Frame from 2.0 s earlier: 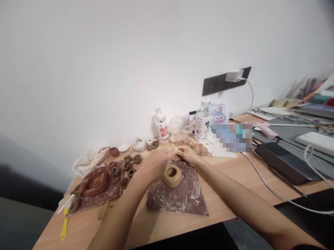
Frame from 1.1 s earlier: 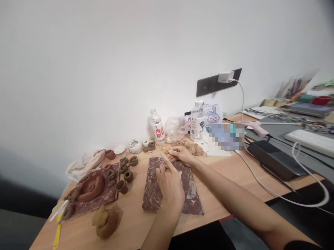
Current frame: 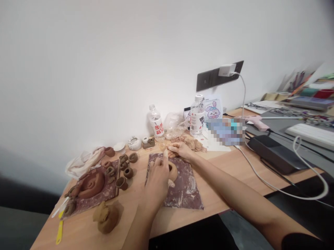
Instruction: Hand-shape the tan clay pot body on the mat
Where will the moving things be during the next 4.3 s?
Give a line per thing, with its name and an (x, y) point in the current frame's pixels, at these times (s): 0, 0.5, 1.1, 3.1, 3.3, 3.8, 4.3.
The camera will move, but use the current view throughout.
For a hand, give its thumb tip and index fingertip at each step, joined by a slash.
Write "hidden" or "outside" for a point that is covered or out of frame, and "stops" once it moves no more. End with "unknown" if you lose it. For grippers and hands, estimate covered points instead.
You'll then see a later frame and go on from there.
left hand: (161, 180)/(169, 156) (159, 180)/(169, 158) (154, 177)/(169, 156) (145, 158)/(153, 153) (145, 158)/(154, 154) (147, 157)/(156, 154) (148, 156)/(157, 154)

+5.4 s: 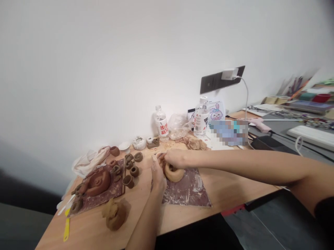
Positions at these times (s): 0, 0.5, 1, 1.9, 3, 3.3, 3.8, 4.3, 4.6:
left hand: (154, 155)/(161, 153) (155, 154)/(162, 153) (154, 154)/(160, 152) (154, 154)/(160, 153) (155, 153)/(160, 153) (159, 153)/(162, 154) (165, 155)/(165, 153) stops

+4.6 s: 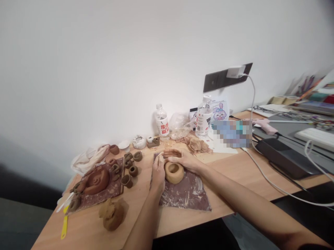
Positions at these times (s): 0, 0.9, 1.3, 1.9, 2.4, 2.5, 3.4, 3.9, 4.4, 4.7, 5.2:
left hand: (163, 154)/(166, 151) (169, 157)/(167, 153) (169, 157)/(167, 153) (165, 156)/(166, 153) (161, 155)/(163, 153) (159, 154)/(163, 153) stops
right hand: (168, 162)/(163, 153) (176, 168)/(166, 151) (174, 172)/(164, 152) (182, 173)/(171, 162) (176, 180)/(165, 173) (174, 181)/(163, 171) (177, 174)/(171, 159) (173, 177)/(168, 161) (169, 180)/(162, 164) (174, 178)/(170, 157) (183, 186)/(181, 164)

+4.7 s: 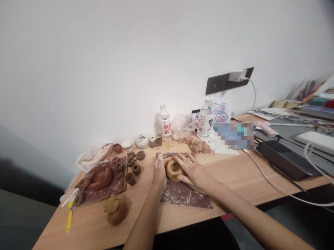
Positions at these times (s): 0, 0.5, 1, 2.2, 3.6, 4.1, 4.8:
left hand: (161, 153)/(166, 153) (161, 152)/(166, 152) (164, 154)/(166, 152) (172, 161)/(167, 152) (171, 159)/(168, 150) (169, 159)/(164, 149) (162, 153)/(162, 149)
right hand: (177, 176)/(173, 156) (185, 185)/(183, 163) (192, 180)/(192, 160) unknown

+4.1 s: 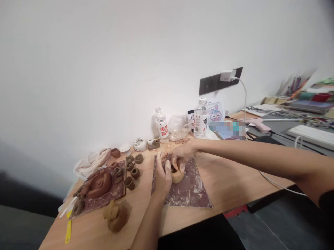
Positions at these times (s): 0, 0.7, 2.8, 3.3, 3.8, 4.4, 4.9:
left hand: (167, 161)/(162, 151) (159, 155)/(159, 151) (159, 155)/(159, 151) (159, 156)/(159, 152) (158, 157)/(161, 156) (159, 157)/(162, 156) (161, 157)/(165, 156)

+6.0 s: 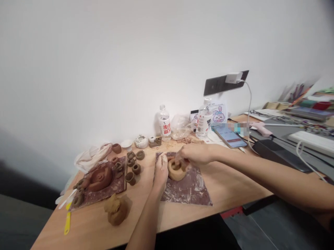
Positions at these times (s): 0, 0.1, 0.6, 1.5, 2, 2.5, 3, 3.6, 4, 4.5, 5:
left hand: (166, 154)/(170, 154) (166, 154)/(169, 154) (166, 154)/(169, 154) (165, 155)/(168, 154) (165, 154)/(168, 154) (167, 155)/(169, 154) (173, 159)/(168, 152) (167, 155)/(168, 152) (163, 154)/(165, 153) (159, 154)/(162, 154) (156, 155)/(160, 152)
right hand: (188, 164)/(180, 167) (188, 168)/(181, 171) (184, 167)/(180, 170) (185, 177)/(182, 174) (185, 181)/(180, 176) (184, 180)/(178, 177) (178, 164)/(174, 160) (172, 163)/(172, 164) (174, 165)/(172, 166) (170, 167)/(168, 170) (177, 161)/(170, 157)

